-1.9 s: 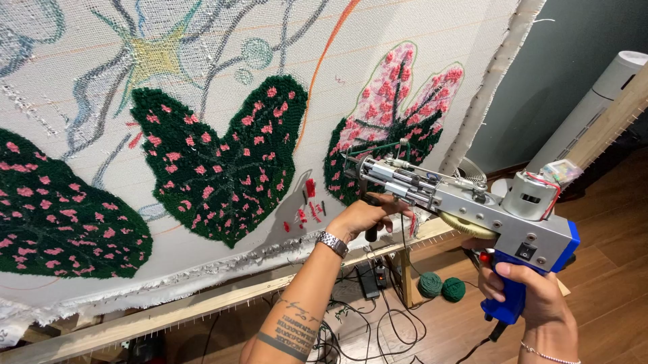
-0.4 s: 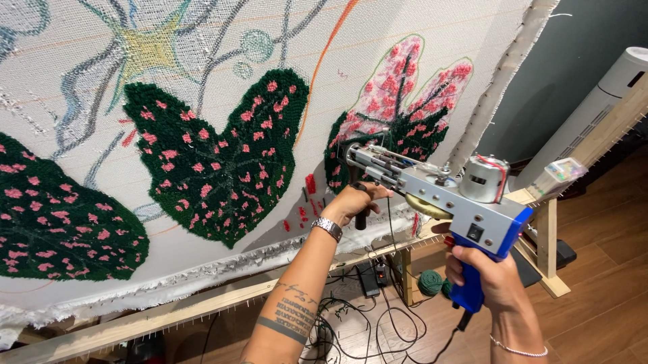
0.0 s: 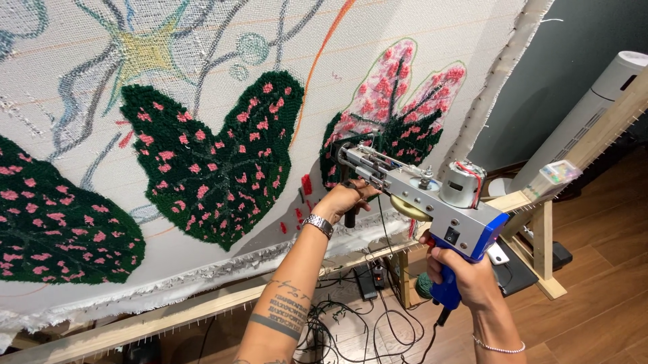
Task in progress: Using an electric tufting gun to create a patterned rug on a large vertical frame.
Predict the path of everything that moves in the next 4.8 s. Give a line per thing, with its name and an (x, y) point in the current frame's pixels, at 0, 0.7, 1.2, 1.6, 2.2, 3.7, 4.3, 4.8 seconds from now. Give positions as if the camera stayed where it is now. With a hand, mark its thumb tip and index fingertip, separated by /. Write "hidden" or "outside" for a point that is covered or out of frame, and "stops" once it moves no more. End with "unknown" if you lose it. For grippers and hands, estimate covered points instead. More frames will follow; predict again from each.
silver and blue electric tufting gun: (433, 204) (448, 209) (467, 208) (483, 206) (465, 206) (438, 200) (442, 197) (445, 190)
left hand: (376, 188)/(378, 191) (380, 189)/(370, 191) (396, 192)/(404, 198) (401, 206)/(404, 209) (396, 211)/(402, 210) (379, 194)/(384, 188) (388, 183)/(389, 183) (390, 176)/(391, 175)
right hand: (434, 250)/(425, 244) (455, 256)/(450, 245) (485, 262)/(462, 243) (505, 264)/(492, 227) (487, 258)/(474, 241) (446, 248)/(440, 237) (455, 246)/(452, 242) (455, 242)/(449, 229)

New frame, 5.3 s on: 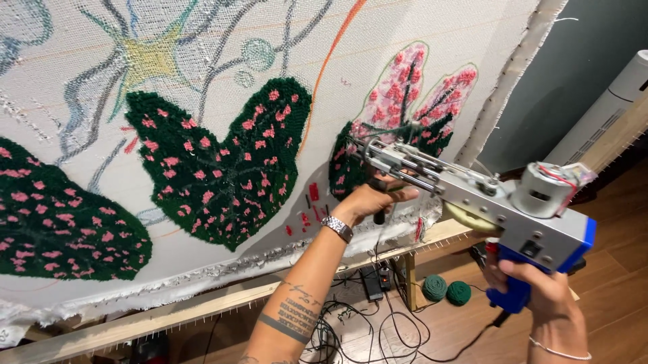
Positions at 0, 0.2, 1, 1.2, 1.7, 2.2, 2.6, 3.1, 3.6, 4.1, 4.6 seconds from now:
silver and blue electric tufting gun: (490, 207) (509, 220) (440, 220) (381, 224) (340, 243) (334, 246) (330, 248) (336, 256) (336, 257) (341, 266) (342, 267)
left hand: (413, 197)/(415, 186) (422, 200)/(430, 199) (347, 223)/(357, 231) (308, 242)/(317, 233) (273, 263)/(280, 255) (271, 272)/(276, 264) (266, 273)/(272, 267) (270, 281)/(278, 285) (270, 280)/(278, 285) (275, 287)/(281, 289) (277, 288)/(282, 291)
right hand: (505, 268)/(494, 243) (531, 276)/(520, 249) (505, 236)/(480, 220) (411, 166)/(400, 172) (352, 168)/(359, 170) (344, 169)/(351, 167) (352, 167)/(357, 162) (358, 147)/(360, 151) (352, 152)/(352, 150) (348, 146)/(352, 149) (346, 147)/(350, 145)

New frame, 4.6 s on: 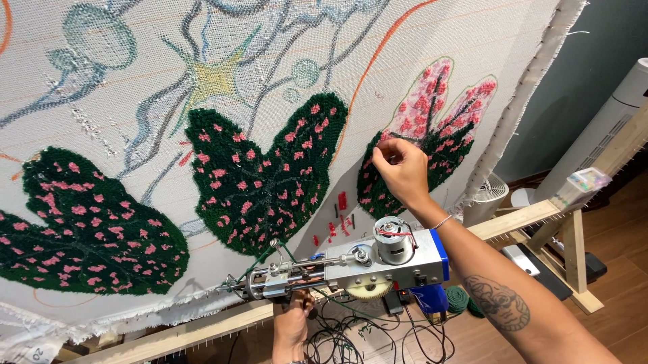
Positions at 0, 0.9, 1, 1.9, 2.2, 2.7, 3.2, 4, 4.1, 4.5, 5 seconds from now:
silver and blue electric tufting gun: (366, 270) (366, 271) (366, 271) (372, 276) (372, 273) (380, 257) (450, 205) (537, 202) (544, 203) (551, 202) (562, 208)
left hand: (302, 294)/(308, 296) (305, 298)/(308, 294) (306, 297)/(306, 297) (310, 300)/(307, 296) (311, 301)/(308, 297) (319, 276)/(324, 269) (367, 225)/(374, 214) (441, 208)/(442, 211) (448, 210)/(445, 209) (446, 217)/(453, 215) (452, 229)/(452, 226)
right hand: (376, 150)/(379, 149) (392, 154)/(386, 169) (383, 158)/(380, 153) (376, 152)/(379, 153) (381, 166)/(384, 165) (422, 194)/(403, 195) (500, 246)/(481, 235) (571, 256)/(543, 243) (577, 256)/(554, 246) (587, 257)/(545, 233) (600, 261)/(571, 246)

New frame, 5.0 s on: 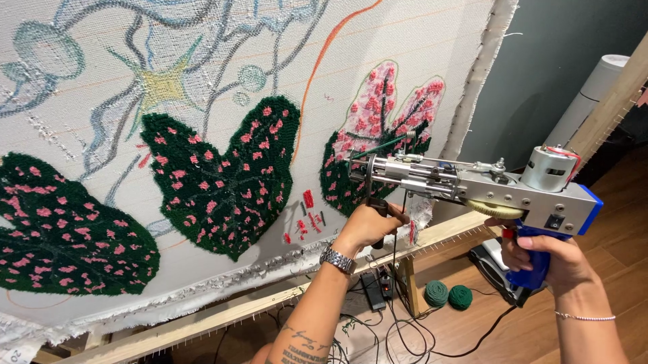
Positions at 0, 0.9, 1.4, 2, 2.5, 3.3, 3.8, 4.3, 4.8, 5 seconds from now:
silver and blue electric tufting gun: (496, 195) (449, 194) (443, 192) (422, 195) (426, 192) (433, 186) (439, 182) (471, 189) (480, 184) (485, 186)
left hand: (403, 220)/(405, 217) (382, 206)/(380, 214) (379, 205)/(378, 210) (361, 190)/(365, 195) (361, 187)/(366, 195) (363, 179)/(366, 185) (366, 178)/(369, 180) (387, 191)/(398, 189) (387, 197)/(396, 197) (391, 192)/(398, 193)
right hand: (527, 242)/(506, 230) (469, 237)/(463, 234) (465, 234)/(456, 230) (439, 241)/(437, 238) (440, 237)/(436, 234) (447, 229)/(440, 222) (453, 229)/(451, 227) (492, 238)/(482, 222) (500, 236)/(478, 212) (507, 237)/(485, 208)

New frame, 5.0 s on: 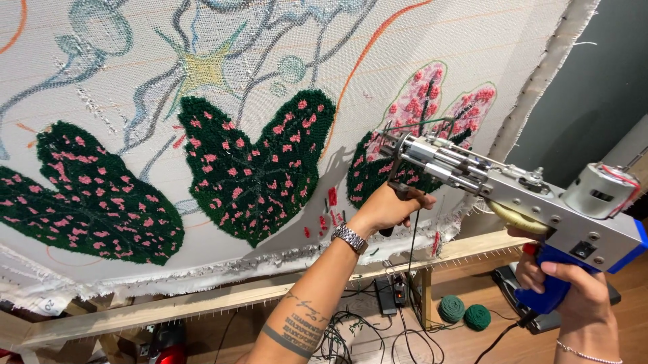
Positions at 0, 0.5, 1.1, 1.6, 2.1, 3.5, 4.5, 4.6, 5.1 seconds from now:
silver and blue electric tufting gun: (533, 209) (537, 207) (556, 211) (529, 212) (518, 217) (528, 221) (515, 222) (506, 220) (495, 218)
left hand: (424, 201)/(432, 203) (436, 205)/(432, 200) (372, 147)/(369, 143) (431, 205)/(419, 177) (439, 201)/(426, 212) (438, 212)/(429, 209) (430, 219)/(431, 219) (430, 215)/(422, 223) (424, 214)/(417, 224)
right hand: (550, 269)/(528, 232) (553, 268)/(533, 234) (570, 273)/(542, 242) (550, 270)/(522, 231) (532, 268)/(518, 253) (550, 278)/(527, 255) (539, 278)/(522, 260) (528, 277)/(513, 261) (516, 271)/(511, 264)

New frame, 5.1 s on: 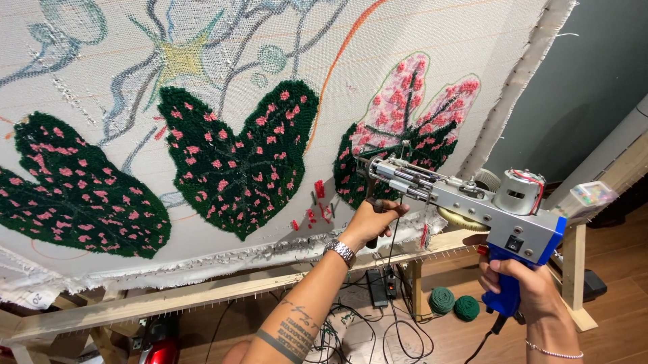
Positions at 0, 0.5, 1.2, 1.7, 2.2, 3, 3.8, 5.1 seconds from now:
silver and blue electric tufting gun: (476, 210) (467, 207) (448, 203) (451, 197) (456, 194) (497, 199) (527, 207) (500, 217)
left hand: (407, 208)/(401, 218) (403, 203)/(398, 211) (390, 187)/(390, 187) (392, 182)/(390, 183) (391, 176)/(388, 174) (414, 187)/(414, 182) (343, 153)/(361, 164) (359, 171)/(356, 172)
right hand: (495, 263)/(491, 256) (485, 259)/(480, 251) (458, 255)/(451, 246) (462, 249)/(451, 236) (465, 244)/(450, 229) (512, 259)/(509, 233) (540, 268)/(528, 253) (522, 277)/(509, 252)

